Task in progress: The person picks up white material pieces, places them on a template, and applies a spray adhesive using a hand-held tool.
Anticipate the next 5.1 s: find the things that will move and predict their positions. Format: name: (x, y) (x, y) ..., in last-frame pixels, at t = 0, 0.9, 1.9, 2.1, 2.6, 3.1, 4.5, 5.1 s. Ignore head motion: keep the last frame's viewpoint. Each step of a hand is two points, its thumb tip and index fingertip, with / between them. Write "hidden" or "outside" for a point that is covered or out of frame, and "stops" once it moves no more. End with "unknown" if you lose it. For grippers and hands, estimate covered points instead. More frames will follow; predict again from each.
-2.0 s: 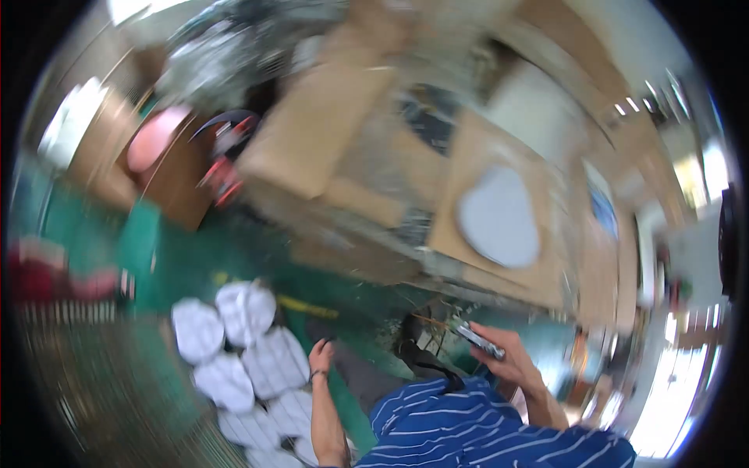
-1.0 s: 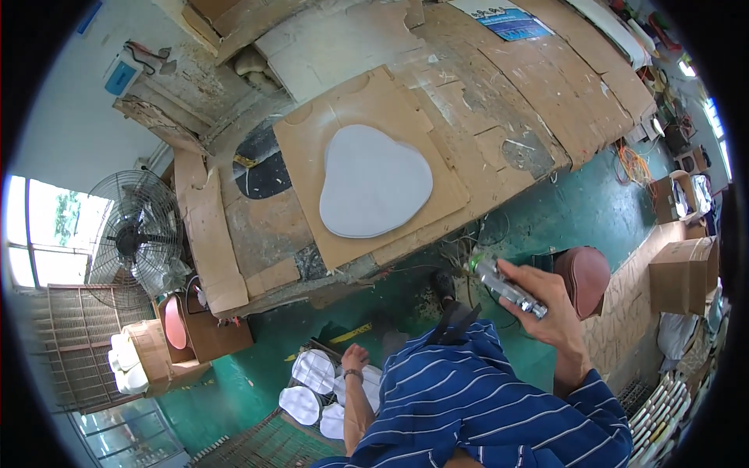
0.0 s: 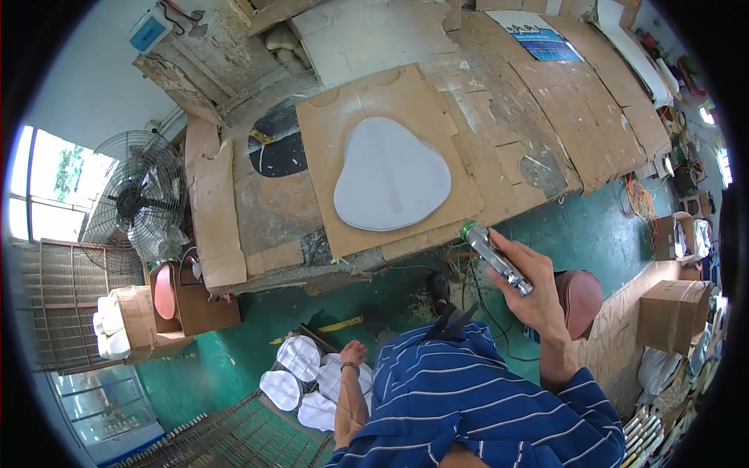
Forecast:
metal spray gun with green collar: (496, 257) (530, 286) (524, 323) (522, 321) (538, 312) (550, 295) (362, 395) (339, 407)
white saddle-shaped material piece: (389, 178) (389, 178) (389, 178) (389, 178) (390, 178) (384, 175) (338, 436) (345, 448)
left hand: (358, 340)/(357, 338) (360, 329)/(359, 327) (343, 225)/(338, 219) (350, 222)/(341, 215) (354, 220)/(344, 214) (347, 208)/(344, 207) (345, 444)/(341, 443) (370, 452)/(370, 447)
right hand: (494, 276)/(495, 233) (525, 303)/(527, 260) (533, 342)/(530, 290) (530, 337)/(526, 291) (540, 323)/(548, 281) (547, 310)/(555, 272) (369, 401)/(351, 388) (342, 413)/(335, 402)

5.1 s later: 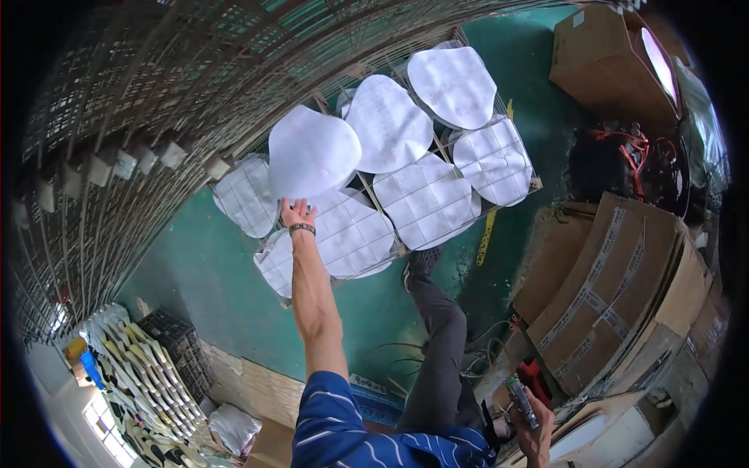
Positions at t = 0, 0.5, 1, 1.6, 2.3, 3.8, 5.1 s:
metal spray gun with green collar: (522, 401) outside outside outside outside outside outside
left hand: (293, 198)/(300, 194) (469, 310)/(462, 292) (440, 331)/(441, 324) (503, 354)/(503, 345) (500, 352)/(500, 337) (521, 361)/(521, 348) (585, 400)/(593, 394)
right hand: (518, 414)/(527, 390) outside/(539, 459) outside outside outside outside outside

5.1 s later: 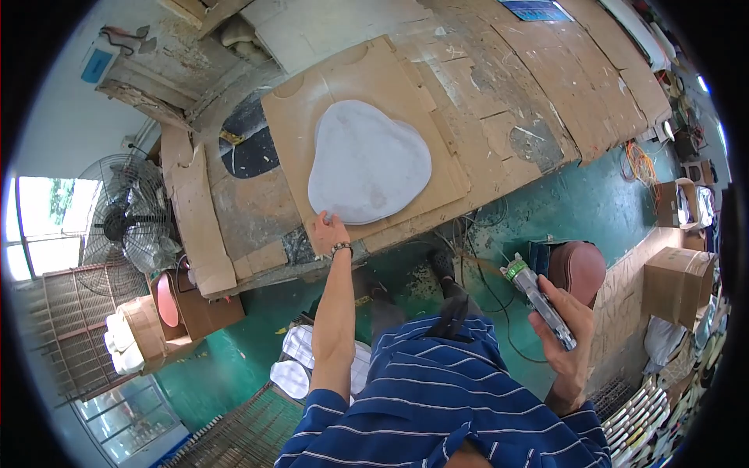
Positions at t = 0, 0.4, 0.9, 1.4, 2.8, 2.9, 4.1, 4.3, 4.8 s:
metal spray gun with green collar: (540, 303) (549, 290) (544, 276) (455, 347) (358, 426) (359, 426) (521, 309) (525, 297) (555, 306)
white saddle-shaped material piece: (366, 164) (369, 162) (330, 113) (299, 397) (385, 458) (385, 458) hidden hidden hidden
left hand: (336, 216)/(325, 212) (330, 214)/(321, 212) (271, 147)/(264, 125) (310, 397)/(298, 389) (386, 386)/(383, 385) (381, 380)/(377, 378) (361, 348)/(364, 342) (354, 335)/(351, 332) (366, 343)/(365, 340)
right hand: (535, 322)/(540, 277) (541, 307)/(548, 263) (541, 292)/(539, 252) (463, 358)/(442, 340) (365, 429)/(356, 421) (364, 429)/(355, 421) (519, 326)/(520, 289) (520, 313)/(528, 271) (546, 320)/(556, 278)

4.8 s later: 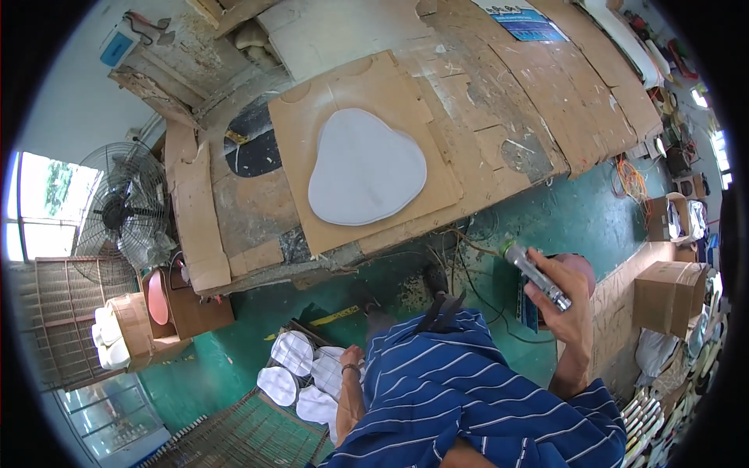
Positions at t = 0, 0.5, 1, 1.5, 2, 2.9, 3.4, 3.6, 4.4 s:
metal spray gun with green collar: (536, 276) (477, 258) (504, 265) (500, 277) (505, 294) (518, 316) (514, 297) (509, 291) (439, 302)
white saddle-shaped material piece: (365, 170) (365, 170) (365, 170) (365, 170) (365, 170) (364, 167) (371, 144) (338, 98) (299, 287)
left hand: (355, 344)/(355, 341) (347, 332)/(346, 330) (348, 330)/(347, 328) (348, 320)/(347, 317) (351, 323)/(350, 319) (332, 217)/(322, 212) (324, 165)/(325, 156) (288, 128)/(287, 108) (288, 308)/(277, 278)
right hand: (530, 291)/(535, 249) (475, 276)/(475, 232) (497, 281)/(504, 241) (491, 291)/(498, 248) (501, 311)/(502, 265) (512, 330)/(519, 289) (507, 311)/(515, 275) (503, 308)/(508, 271) (446, 311)/(427, 289)

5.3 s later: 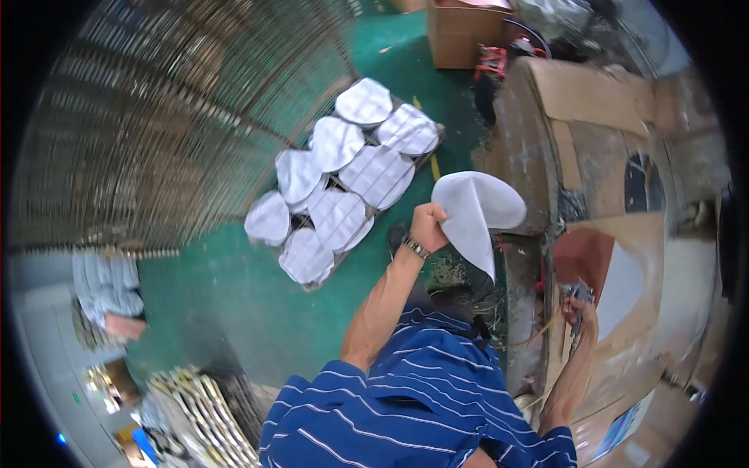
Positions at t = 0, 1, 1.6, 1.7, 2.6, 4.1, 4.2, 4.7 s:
metal spray gun with green collar: (579, 304) (471, 255) (458, 277) (463, 292) (491, 375) (578, 422) (569, 421) (570, 422)
white saddle-shaped material piece: (475, 213) (282, 252) (297, 252) (297, 252) hidden hidden hidden hidden
white saddle-shaped piece with brown back: (599, 271) (599, 271) (599, 271) (599, 271) (585, 287) (626, 305) stops
left hand: (441, 214)/(460, 201) (297, 272)/(294, 271) (341, 254)/(338, 251) (361, 235)/(359, 231) (584, 242)/(587, 237) (555, 256)/(567, 244) (525, 240)/(533, 229) (425, 219)/(419, 216)
right hand: (573, 298)/(569, 301) (464, 267)/(472, 259) (453, 288)/(473, 264) (456, 302)/(482, 280) (483, 380)/(506, 380) (567, 420)/(592, 420) (559, 422)/(585, 419) (559, 423)/(587, 421)

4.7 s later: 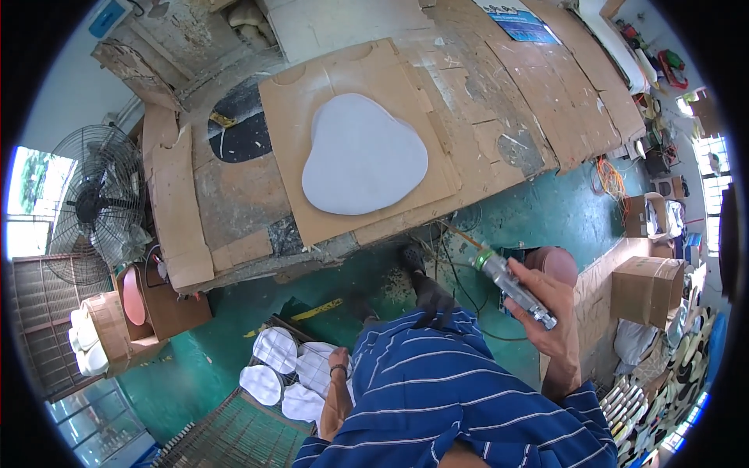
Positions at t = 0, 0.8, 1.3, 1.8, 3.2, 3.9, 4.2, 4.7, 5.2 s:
metal spray gun with green collar: (515, 288) (492, 276) (520, 244) (539, 277) (521, 288) (544, 291) (526, 289) (535, 265) (430, 229)
white saddle-shaped piece with brown back: (362, 157) (362, 157) (362, 157) (362, 157) (362, 157) (362, 157) (362, 157) (369, 152) (397, 118)
left hand: (344, 346)/(343, 348) (338, 324)/(335, 324) (337, 325)/(335, 324) (336, 315)/(333, 314) (339, 317)/(337, 315) (328, 242)/(324, 235) (311, 213)/(306, 204) (326, 207)/(316, 200) (339, 142)/(338, 135)
right hand: (514, 300)/(517, 255) (494, 293)/(485, 245) (514, 258)/(519, 216) (532, 293)/(540, 251) (522, 304)/(524, 257) (541, 309)/(541, 267) (524, 308)/(527, 262) (532, 282)/(536, 242) (436, 241)/(426, 200)

